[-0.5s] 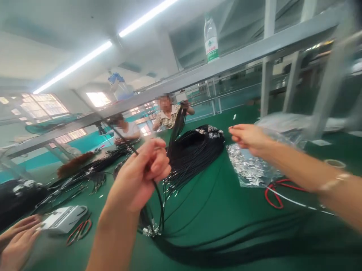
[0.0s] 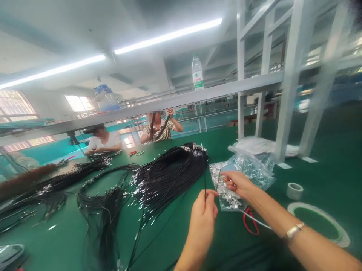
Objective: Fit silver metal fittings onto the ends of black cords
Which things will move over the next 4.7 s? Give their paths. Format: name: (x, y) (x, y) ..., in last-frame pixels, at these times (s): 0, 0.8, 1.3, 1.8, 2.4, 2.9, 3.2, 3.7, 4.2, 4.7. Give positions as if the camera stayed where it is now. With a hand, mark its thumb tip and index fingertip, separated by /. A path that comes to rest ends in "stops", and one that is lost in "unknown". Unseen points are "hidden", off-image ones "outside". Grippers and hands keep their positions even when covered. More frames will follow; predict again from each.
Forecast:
black cord: (205, 192) (213, 201) (217, 207) (221, 210) (222, 210) (222, 211) (223, 211) (221, 209) (221, 209) (224, 212)
small silver fitting: (221, 174) (235, 189) (244, 185) (246, 188) (246, 190) (246, 192) (243, 193) (235, 194) (239, 192) (247, 190)
thin metal tool: hidden (249, 201) (256, 196) (257, 196) (260, 198) (259, 200) (254, 201) (246, 202) (253, 201) (259, 196)
left hand: (213, 191)/(218, 198) (210, 204)/(215, 205) (212, 211)/(218, 212) (215, 214)/(222, 215) (215, 214)/(222, 216) (216, 216)/(222, 219) (216, 216)/(223, 219) (217, 214)/(223, 219) (216, 215)/(222, 220) (218, 215)/(225, 220)
right hand: (221, 170)/(221, 173) (240, 192)/(238, 190) (250, 186)/(245, 187) (250, 185)/(246, 187) (249, 185)/(246, 184) (248, 184)/(250, 189) (245, 185)/(247, 191) (242, 194)/(241, 195) (245, 188)/(243, 192) (250, 186)/(248, 188)

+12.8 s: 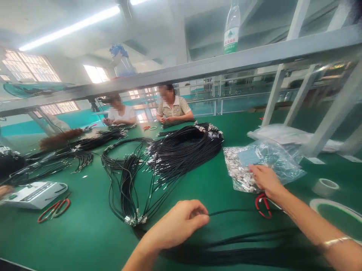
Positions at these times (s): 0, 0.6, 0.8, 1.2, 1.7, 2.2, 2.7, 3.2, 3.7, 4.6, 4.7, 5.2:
black cord: (210, 215) (245, 178) (215, 175) (216, 181) (219, 186) (219, 188) (220, 189) (223, 192) (217, 187) (222, 192) stops
small silver fitting: (249, 168) (287, 161) (277, 163) (256, 167) (256, 170) (256, 171) (254, 173) (235, 186) (231, 177) (252, 176) stops
thin metal tool: hidden (301, 173) (290, 172) (266, 176) (267, 180) (259, 184) (251, 187) (244, 190) (253, 189) (265, 183) (265, 182) (263, 186)
left hand: (207, 218)/(209, 221) (244, 172)/(245, 184) (216, 171)/(218, 182) (214, 179)/(218, 184) (215, 184)/(219, 188) (214, 186)/(219, 189) (214, 187)/(219, 190) (215, 191)/(219, 196) (209, 188)/(212, 193) unknown
right hand: (250, 166)/(253, 173) (290, 163)/(288, 162) (279, 162)/(278, 162) (261, 166)/(256, 171) (261, 168)/(257, 176) (260, 167)/(257, 177) (257, 169)/(255, 179) (242, 178)/(236, 185) (248, 177)/(242, 182) (261, 170)/(254, 174) (261, 170)/(254, 173) (257, 171)/(251, 176)

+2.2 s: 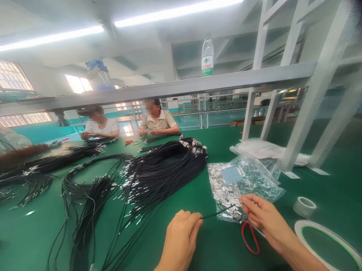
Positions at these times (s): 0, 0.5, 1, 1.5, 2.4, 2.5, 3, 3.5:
black cord: (204, 218) (205, 218) (209, 223) (202, 216) (207, 224) (206, 224) (207, 226) (208, 227)
small silver fitting: (240, 199) (238, 201) (220, 218) (215, 205) (237, 204) (237, 204) (236, 206) (233, 209)
thin metal tool: (244, 215) (237, 219) (230, 223) (238, 221) (251, 213) (251, 212) (249, 216) (246, 218)
left hand: (197, 219)/(203, 222) (197, 221)/(203, 223) (198, 226)/(203, 231) (192, 221)/(195, 228) unknown
right hand: (243, 195)/(242, 205) (240, 198)/(240, 207) (227, 207)/(221, 215) (233, 206)/(227, 211) (245, 197)/(239, 200) (245, 197)/(239, 200) (241, 199)/(236, 203) (240, 202)/(235, 205)

